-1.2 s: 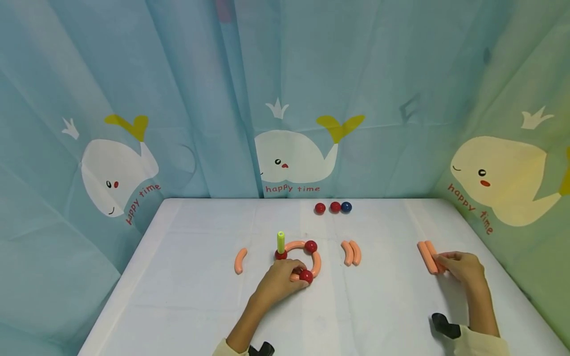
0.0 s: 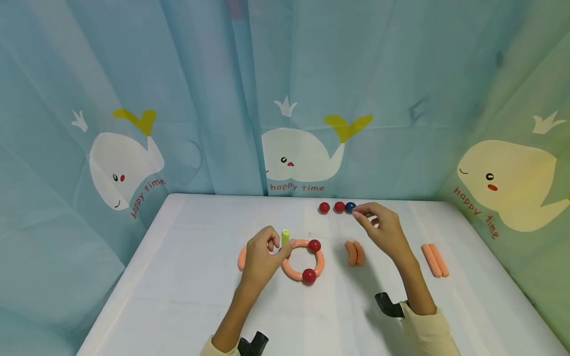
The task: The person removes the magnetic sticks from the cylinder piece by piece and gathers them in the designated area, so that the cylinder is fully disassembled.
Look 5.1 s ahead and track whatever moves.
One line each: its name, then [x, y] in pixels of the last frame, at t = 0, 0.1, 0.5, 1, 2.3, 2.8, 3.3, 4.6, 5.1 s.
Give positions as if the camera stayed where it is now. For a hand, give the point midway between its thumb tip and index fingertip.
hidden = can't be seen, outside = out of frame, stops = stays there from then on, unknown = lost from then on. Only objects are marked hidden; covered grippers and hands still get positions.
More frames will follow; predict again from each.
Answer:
straight lime-green magnetic stick: [285, 239] [285, 239] [285, 239] [285, 241] [299, 238] [299, 239] [302, 236] [347, 229] [416, 233]
right hand: [366, 214] [352, 215] [306, 230] [291, 238] [305, 240] [305, 241] [307, 240] [355, 229] [426, 232]

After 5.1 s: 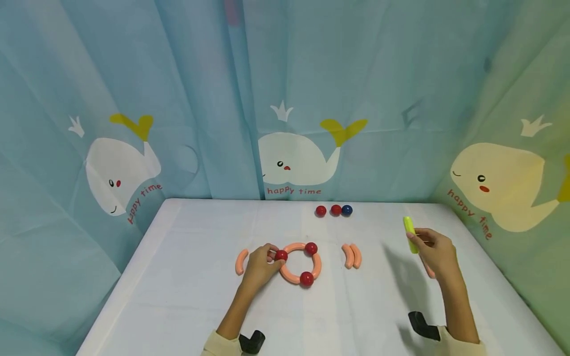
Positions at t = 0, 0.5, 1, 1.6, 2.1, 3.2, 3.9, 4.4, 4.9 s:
straight lime-green magnetic stick: [411, 234] [448, 257] [445, 259] stops
left hand: [292, 257] [292, 257] [293, 257] [293, 258] [292, 257] [309, 280] [309, 281] [305, 284] [294, 274]
right hand: [421, 233] [460, 256] unknown

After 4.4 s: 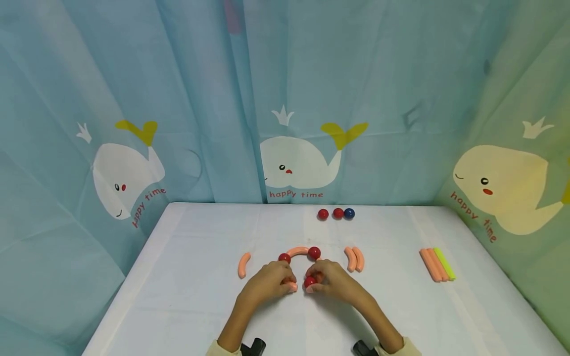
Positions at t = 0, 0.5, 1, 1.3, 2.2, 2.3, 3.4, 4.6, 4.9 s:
red magnetic ball: [284, 259] [284, 260] [290, 261] [300, 264] [306, 268] stops
red magnetic ball: [313, 253] [313, 253] [322, 263] [327, 282] [328, 299] stops
red magnetic ball: [311, 283] [311, 284] [307, 291] [298, 299] [291, 301] stops
curved orange magnetic stick: [290, 285] [288, 282] [286, 281] [286, 278] [289, 274] [289, 275] [254, 252] [237, 263] [237, 263]
curved orange magnetic stick: [297, 251] [298, 251] [305, 256] [315, 268] hidden hidden hidden hidden hidden
curved orange magnetic stick: hidden [321, 274] [323, 284] [318, 303] [310, 313] stops
left hand: [307, 287] [296, 277] [295, 281] [298, 276] [303, 276] [303, 276] [268, 254] [250, 258] [249, 257]
right hand: [318, 284] [320, 257] [327, 267] [334, 284] [315, 268] stops

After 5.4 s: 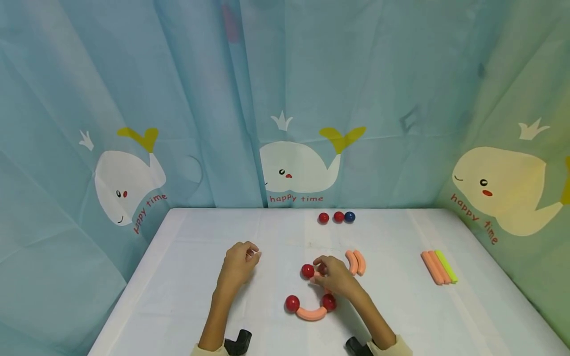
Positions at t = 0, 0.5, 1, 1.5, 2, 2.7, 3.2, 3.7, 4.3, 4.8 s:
red magnetic ball: [307, 271] [307, 271] [299, 277] [299, 277] [299, 278] [293, 268] [303, 239] [309, 219] stops
red magnetic ball: [292, 304] [293, 304] [300, 317] stops
curved orange magnetic stick: [312, 315] [312, 315] [322, 318] stops
left hand: [270, 254] [303, 274] [312, 278] [312, 279] [311, 278] [306, 269] [315, 241] [321, 220] [323, 218] [325, 218]
right hand: [324, 274] [333, 281] [325, 280] stops

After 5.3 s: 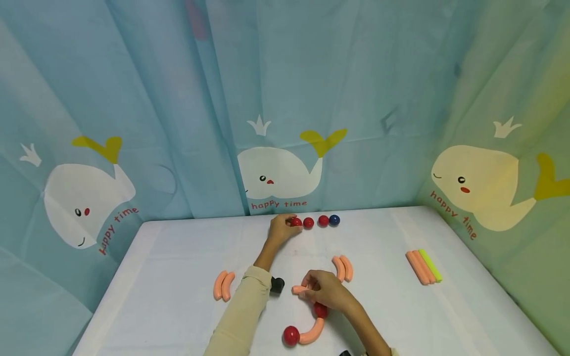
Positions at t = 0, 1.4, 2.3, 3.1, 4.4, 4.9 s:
red magnetic ball: [321, 311] [322, 313] [301, 286] stops
red magnetic ball: [291, 335] [291, 336] [320, 321] stops
curved orange magnetic stick: [218, 284] [218, 284] [218, 284] [218, 284] [206, 276] [209, 283]
curved orange magnetic stick: [304, 290] [307, 293] [285, 292] [285, 291] [219, 284] [219, 284]
curved orange magnetic stick: [313, 333] [314, 333] [318, 306] stops
left hand: [310, 222] [304, 258] [300, 294] [301, 293] [224, 268] [223, 271]
right hand: [313, 292] [329, 309] [308, 286] stops

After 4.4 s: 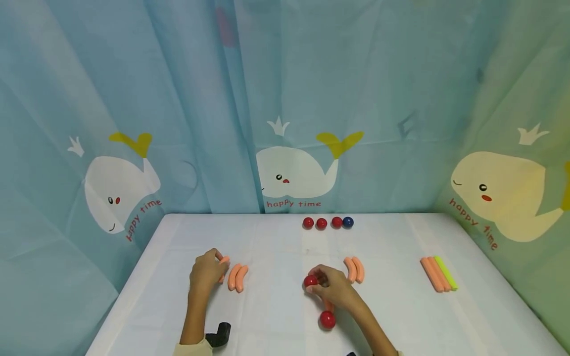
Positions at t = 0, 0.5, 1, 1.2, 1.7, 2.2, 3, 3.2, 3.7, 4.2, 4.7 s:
red magnetic ball: [311, 283] [311, 283] [311, 283] [311, 283] [311, 282] [310, 283] [302, 289] [301, 288] [302, 289] [298, 283] [290, 278]
left hand: [238, 261] [237, 264] [240, 264] [239, 263] [242, 259] [278, 259] [318, 288] [319, 290] [318, 291] [312, 288] [305, 279]
right hand: [319, 284] [318, 284] [319, 283] [318, 283] [319, 283] [325, 286] [326, 295] stops

